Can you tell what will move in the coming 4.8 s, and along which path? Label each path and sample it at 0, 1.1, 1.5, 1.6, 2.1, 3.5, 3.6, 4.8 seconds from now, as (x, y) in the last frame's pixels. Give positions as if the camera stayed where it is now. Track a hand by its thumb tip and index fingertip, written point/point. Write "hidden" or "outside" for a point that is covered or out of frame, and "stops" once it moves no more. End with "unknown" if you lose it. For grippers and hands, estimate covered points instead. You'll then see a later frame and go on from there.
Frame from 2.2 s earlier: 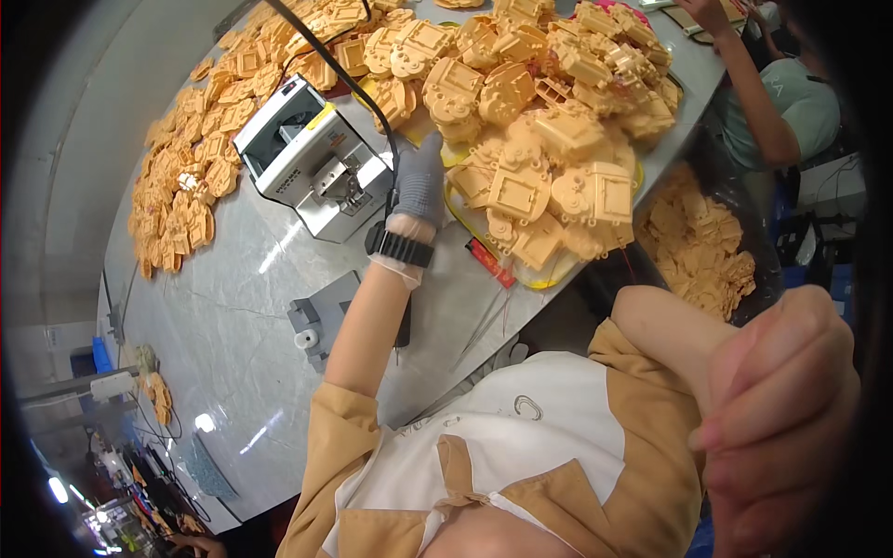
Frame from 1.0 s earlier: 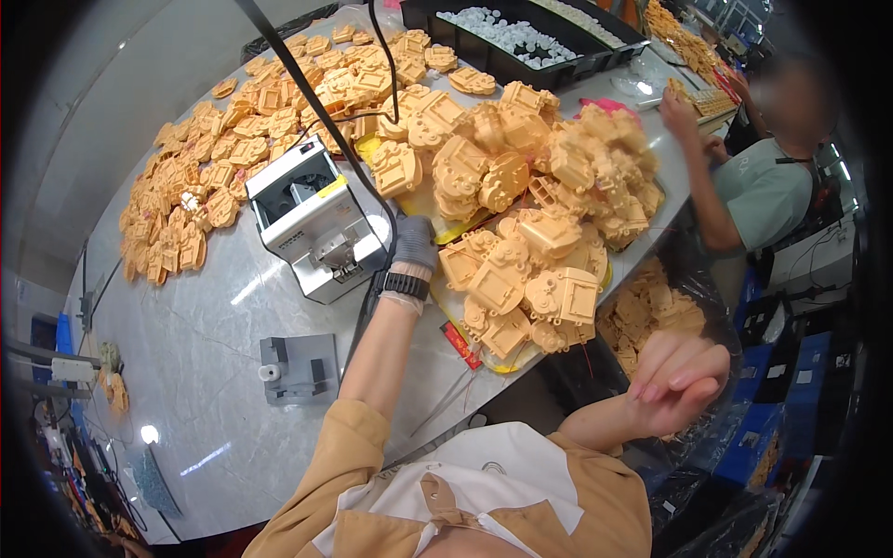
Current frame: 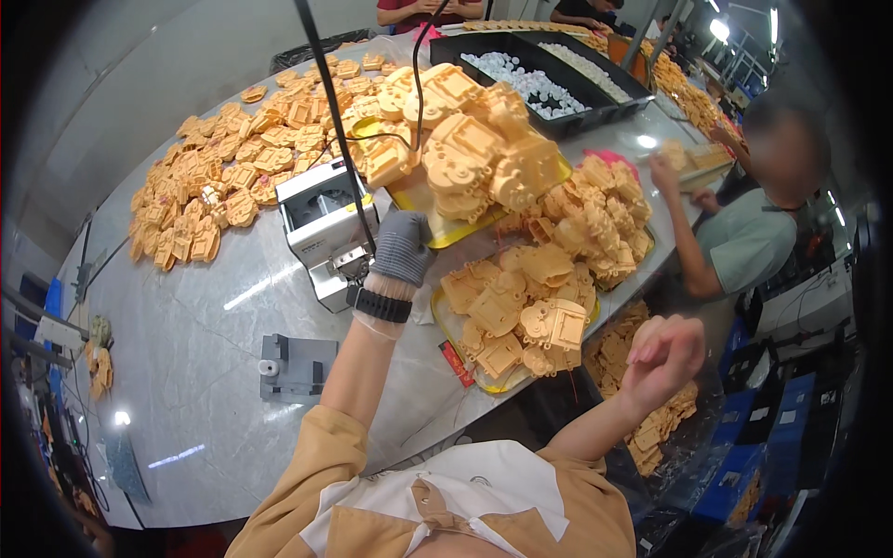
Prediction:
yellow tray with red underside: (453, 174) (252, 416) (150, 401) (141, 391) (110, 364) (176, 55) (176, 58) (184, 119)
orange gearbox housing with pink wheel: hidden hidden (184, 365) (221, 299) (221, 299) (221, 299) (221, 299) hidden
heap of orange gearbox housings: (460, 139) (260, 377) (166, 376) (160, 370) (197, 368) (212, 369) (212, 369) hidden
left hand: (429, 243)/(422, 242) (236, 491)/(222, 463) (146, 446)/(144, 436) (129, 436)/(127, 418) (87, 378)/(79, 352) (161, 457)/(138, 454) (168, 462)/(145, 458) unknown
right hand: (695, 334)/(668, 343) (664, 391)/(641, 401) (616, 343)/(594, 356) (606, 335)/(588, 348) (560, 318)/(545, 336) (196, 42)/(204, 33) (196, 41)/(202, 33) (194, 104)/(194, 102)

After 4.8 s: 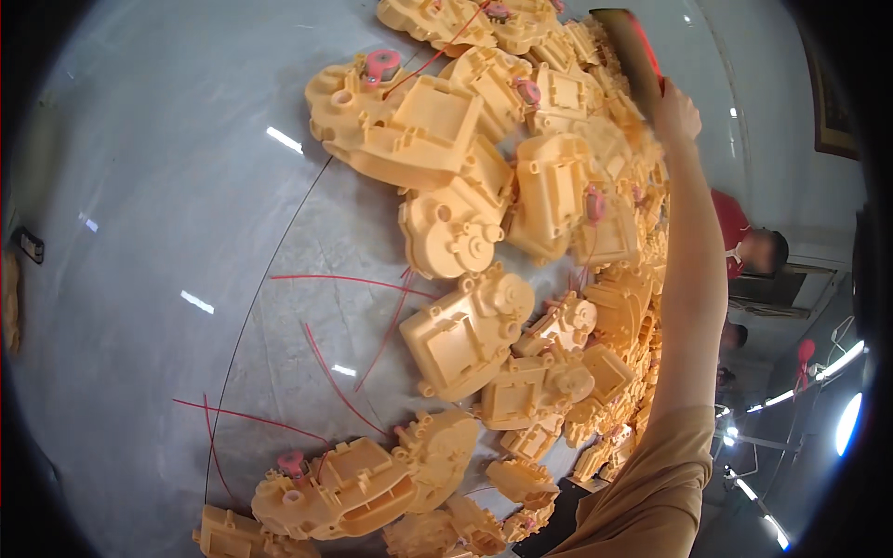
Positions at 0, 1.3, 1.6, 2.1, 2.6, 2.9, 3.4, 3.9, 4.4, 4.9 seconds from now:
yellow tray with red underside: (631, 56) outside (420, 58) (728, 129) (653, 150) (641, 157) (622, 161) (727, 225) (677, 390) (656, 402)
right hand: (669, 92)/(665, 83) (513, 17)/(498, 6) (547, 128)/(526, 98) (748, 172)/(749, 153) (673, 187)/(672, 180) (663, 193)/(660, 180) (665, 217)/(653, 194) (742, 240)/(746, 229) (664, 471)/(653, 452) (649, 480)/(637, 462)

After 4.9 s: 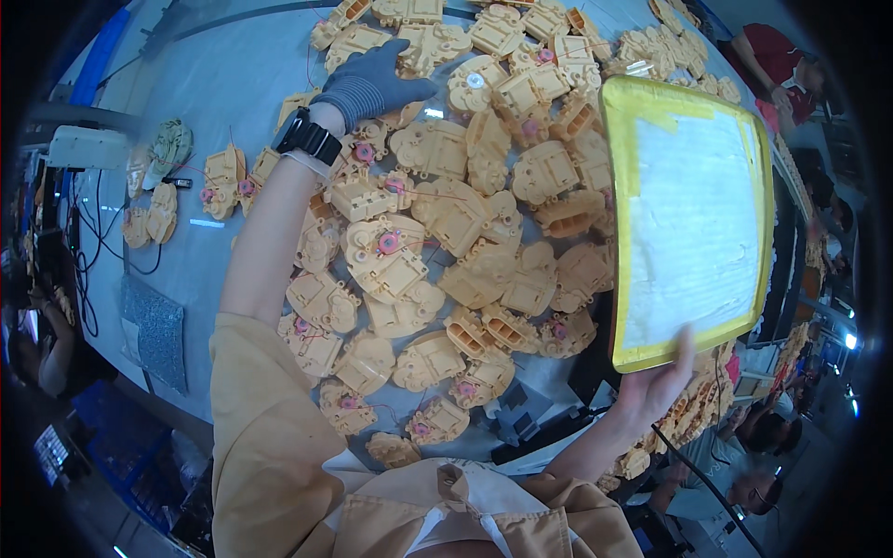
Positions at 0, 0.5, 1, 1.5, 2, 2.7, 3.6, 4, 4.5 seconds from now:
yellow tray with red underside: (689, 223) (683, 234) (678, 235) (668, 239) (668, 243) (677, 274) (565, 332) (513, 369) (459, 389)
small white gear: hidden hidden (420, 81) (420, 81) (420, 81) hidden hidden (288, 154) (274, 359)
left hand: (432, 90)/(398, 45) (424, 56)/(401, 25) (368, 91)/(350, 56) (420, 132)/(397, 85) (430, 178)/(412, 155) (464, 122)/(446, 108) (447, 111)/(436, 107) (262, 168)/(261, 159) (253, 375)/(258, 361)
right hand: (689, 332)/(684, 308) (682, 340)/(676, 318) (681, 339)/(673, 318) (677, 340)/(672, 320) (676, 343)/(671, 322) (681, 369)/(674, 348) (602, 422)/(598, 399) (549, 435)/(550, 420) (546, 425)/(543, 414)

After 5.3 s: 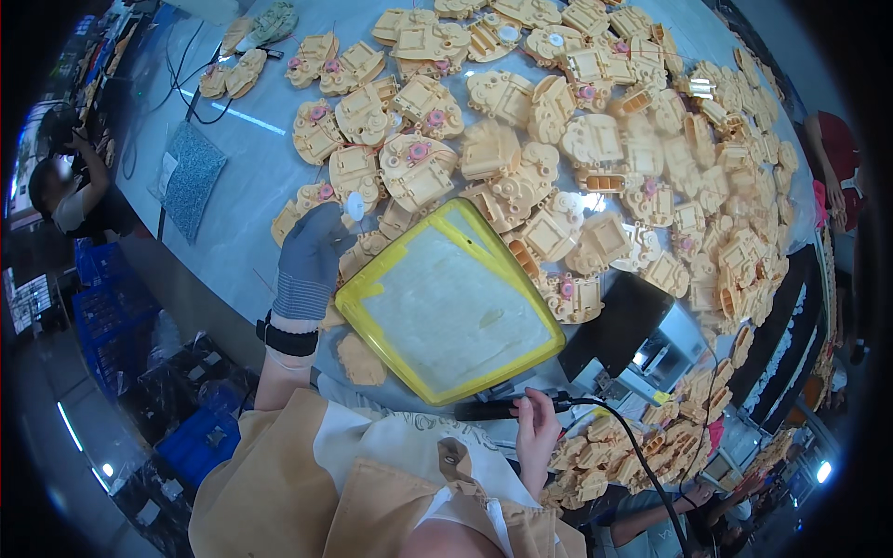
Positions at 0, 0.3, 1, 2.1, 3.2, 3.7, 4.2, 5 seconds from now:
small white gear: (354, 206) (344, 190) hidden hidden hidden hidden hidden hidden
left hand: (321, 214)/(333, 207) (309, 196)/(315, 196) (261, 119)/(268, 115) (278, 39)/(281, 45) (369, 143)/(346, 83) (348, 134)/(362, 72) (326, 110)/(336, 75) (371, 138)/(361, 120)

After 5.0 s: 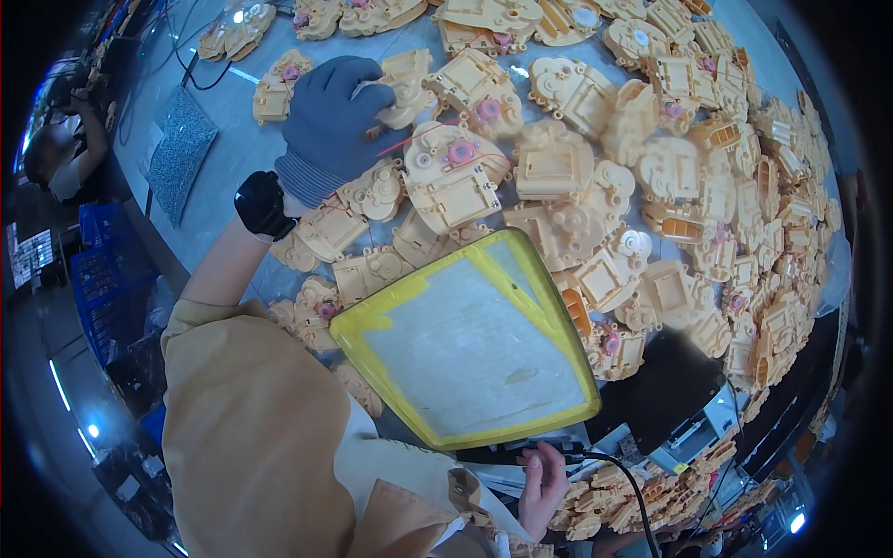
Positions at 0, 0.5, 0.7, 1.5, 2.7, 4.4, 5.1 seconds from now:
orange gearbox housing: (402, 86) (407, 93) (410, 86) (367, 70) (400, 61) (394, 66) (390, 65)
left hand: (396, 121)/(386, 96) (422, 125)/(427, 50) (424, 116)/(436, 47) (391, 88)/(339, 29) (379, 92)/(407, 32) (405, 42)/(410, 13) (407, 68)/(409, 47)

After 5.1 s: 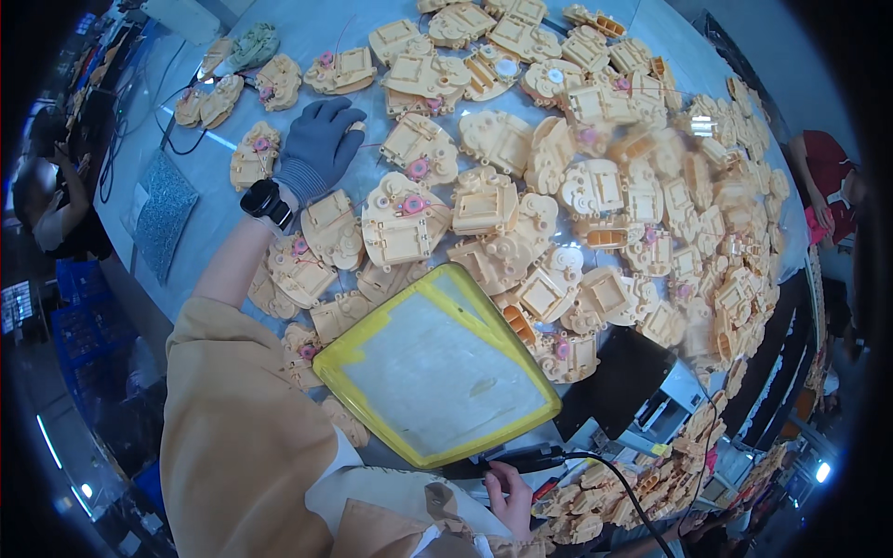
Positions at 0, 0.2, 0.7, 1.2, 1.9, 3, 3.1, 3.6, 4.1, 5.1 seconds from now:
orange gearbox housing: (342, 133) (334, 129) (312, 152) stops
open orange housing with white gear: (490, 73) (490, 73) (490, 73) (497, 66) (452, 68) outside outside stops
left hand: (356, 134)/(356, 115) (350, 139)/(348, 119) (491, 96)/(482, 38) (489, 95)/(479, 35) (447, 104)/(434, 27) (355, 11)/outside outside (545, 70)/(547, 54) (559, 73)/(552, 58) outside
right hand: (490, 476)/(495, 466) (495, 477)/(500, 466) (494, 476)/(499, 465) (494, 474)/(498, 464) (491, 474)/(497, 462) (476, 482)/(487, 473) (476, 480)/(483, 475) (476, 474)/(479, 473) (476, 475)/(478, 473) (487, 465)/(486, 467)

